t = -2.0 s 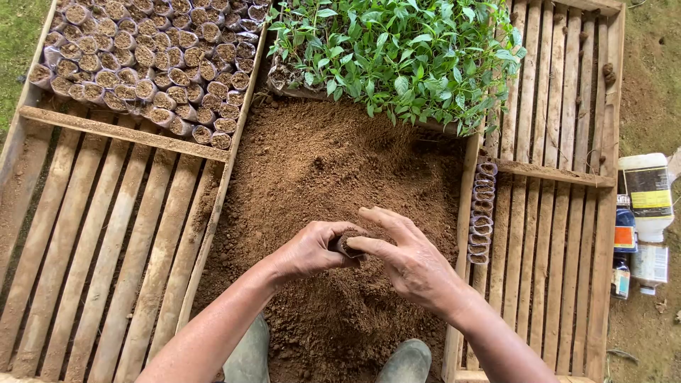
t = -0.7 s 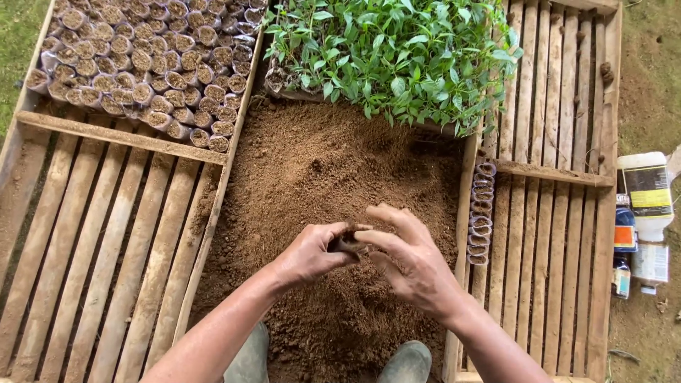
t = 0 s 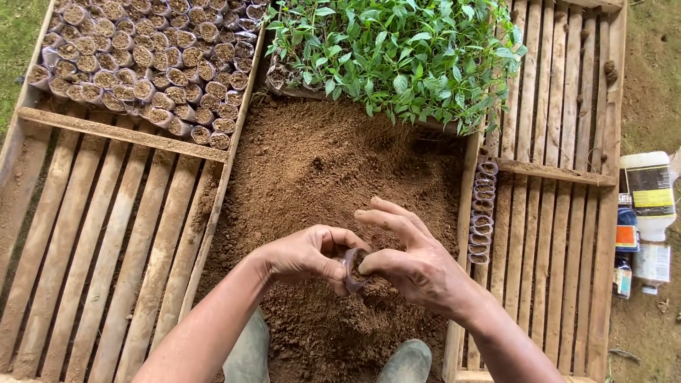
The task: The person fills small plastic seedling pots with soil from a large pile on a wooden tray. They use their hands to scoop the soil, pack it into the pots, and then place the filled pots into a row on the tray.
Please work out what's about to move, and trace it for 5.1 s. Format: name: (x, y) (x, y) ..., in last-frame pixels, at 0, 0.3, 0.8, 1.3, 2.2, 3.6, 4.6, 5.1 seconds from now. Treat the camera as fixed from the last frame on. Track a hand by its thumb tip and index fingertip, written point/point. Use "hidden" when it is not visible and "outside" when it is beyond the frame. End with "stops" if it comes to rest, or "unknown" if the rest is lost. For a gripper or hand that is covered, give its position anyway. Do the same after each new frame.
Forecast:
small plastic seedling pot: (355, 269) (356, 252) (354, 229) (344, 226) (349, 243) (356, 270) (353, 243) (344, 240)
left hand: (344, 276)/(369, 255) (354, 269)/(359, 244) (348, 250)/(368, 213) (351, 244)/(360, 217) (358, 262)/(368, 243) (342, 279)/(366, 261) (353, 259)/(367, 238) (352, 261)/(370, 236)
right hand: (372, 266)/(363, 272) (394, 257)/(355, 232) (400, 237)/(372, 208) (372, 286)/(367, 264) (389, 246)/(352, 225) (371, 267)/(361, 261) (401, 254)/(354, 230) (391, 252)/(346, 240)

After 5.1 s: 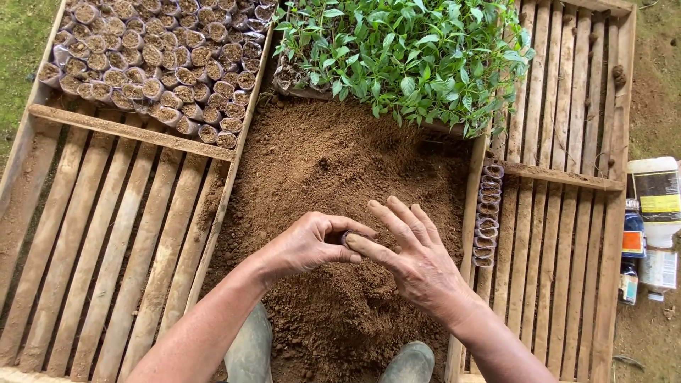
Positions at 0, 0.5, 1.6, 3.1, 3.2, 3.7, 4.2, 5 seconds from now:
small plastic seedling pot: (350, 240) (362, 234) (525, 256) (480, 272) stops
left hand: (358, 261)/(376, 236) (361, 231)/(374, 216) (353, 261)/(356, 205) (344, 274)/(351, 225) (346, 274)/(352, 225) (324, 254)/(346, 217) (340, 246)/(345, 208) (380, 287)/(422, 263)
right hand: (397, 253)/(353, 240) (384, 253)/(384, 216) (523, 267)/(539, 241) (480, 280)/(491, 254) (480, 280)/(490, 253) (482, 281)/(496, 246) (505, 274)/(500, 274) outside

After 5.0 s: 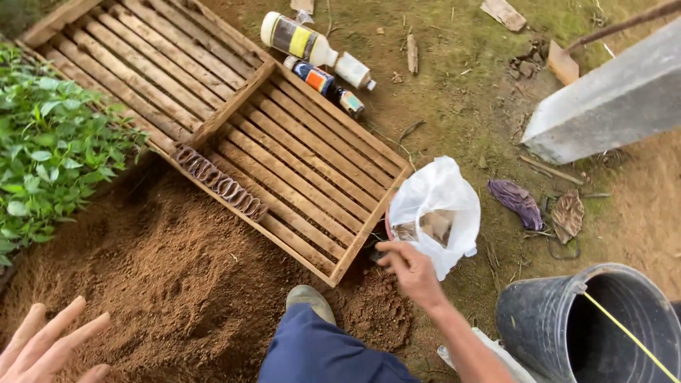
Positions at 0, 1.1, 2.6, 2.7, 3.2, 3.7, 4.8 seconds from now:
small plastic seedling pot: hidden (375, 225) (116, 344) (118, 342) (114, 341) (118, 331) (121, 335)
left hand: (106, 359)/(101, 315) (169, 366)/(181, 325) (122, 344)/(119, 341) (125, 343)/(126, 340) (111, 342)/(117, 332) (117, 338)/(119, 326) (128, 338)/(131, 319)
right hand: (389, 259)/(376, 248) (383, 220)/(383, 217) (124, 333)/(111, 342) (123, 333)/(110, 343) (166, 262)/(164, 251) (126, 320)/(122, 317) (126, 319)/(124, 331)

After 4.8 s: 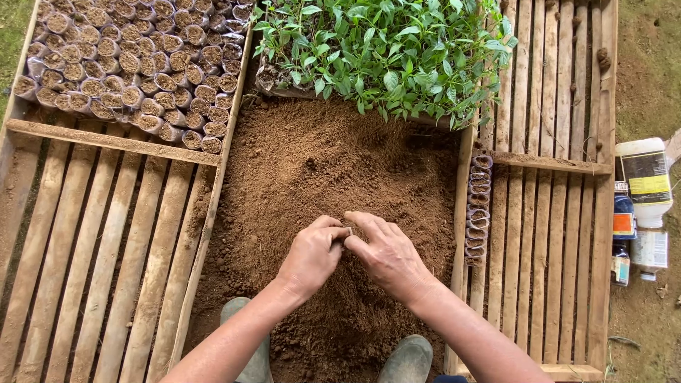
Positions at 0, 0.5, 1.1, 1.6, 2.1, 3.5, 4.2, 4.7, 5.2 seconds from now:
small plastic seedling pot: (340, 240) (343, 236) (342, 236) (337, 239) (336, 233) (336, 240) (341, 244) (335, 242) (330, 232)
left hand: (338, 246)/(351, 234) (335, 243)/(347, 229) (336, 244)/(348, 230) (332, 244)/(345, 228) (325, 243)/(342, 228) (330, 243)/(342, 229) (337, 254)/(354, 222) (333, 249)/(345, 218) (331, 244)/(334, 214)
right hand: (363, 240)/(350, 245) (355, 249)/(354, 219) (361, 250)/(346, 230) (377, 245)/(343, 242) (393, 244)/(398, 230) (343, 242)/(341, 240) (355, 251)/(340, 247) (365, 244)/(331, 232) (352, 262)/(345, 239)

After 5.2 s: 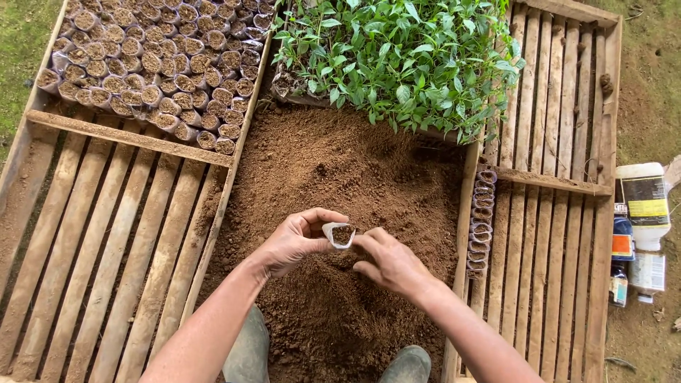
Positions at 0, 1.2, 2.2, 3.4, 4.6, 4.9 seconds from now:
small plastic seedling pot: (338, 235) (348, 242) (336, 231) (344, 239) (350, 251) (349, 253)
left hand: (340, 247)/(343, 219) (353, 254)/(358, 230) (344, 241)/(346, 219) (350, 250)/(353, 226) (358, 261)/(361, 237) (360, 269)/(366, 241)
right hand: (358, 266)/(351, 244) (385, 241)/(363, 233) (381, 234)/(379, 230) (381, 248)/(365, 241) (366, 257)/(354, 250) (365, 257)/(356, 254)

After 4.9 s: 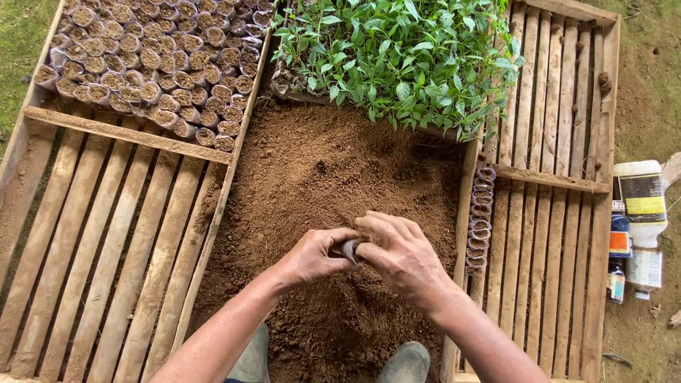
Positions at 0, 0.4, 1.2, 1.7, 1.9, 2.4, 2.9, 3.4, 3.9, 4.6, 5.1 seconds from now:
small plastic seedling pot: (349, 250) (348, 242) (411, 260) (396, 270) (386, 260) (384, 250) (376, 246) (380, 254) (377, 262) stops
left hand: (360, 266)/(366, 238) (358, 255)/(361, 229) (412, 308)/(420, 252) (409, 282)/(414, 254) (390, 271)/(395, 239) (377, 251)/(386, 233) (371, 250)/(372, 221) (377, 261)/(382, 235) (373, 263)/(384, 242) (372, 269)/(384, 245) (379, 268)/(383, 241)
right hand: (366, 254)/(357, 250) (380, 258)/(376, 237) (476, 284)/(470, 278) (416, 279)/(391, 262) (414, 271)/(397, 255) (396, 268)/(392, 258) (382, 271)/(387, 257) (390, 275)/(383, 265) (376, 298)/(377, 253) (380, 297)/(377, 254) (386, 276)/(378, 270)

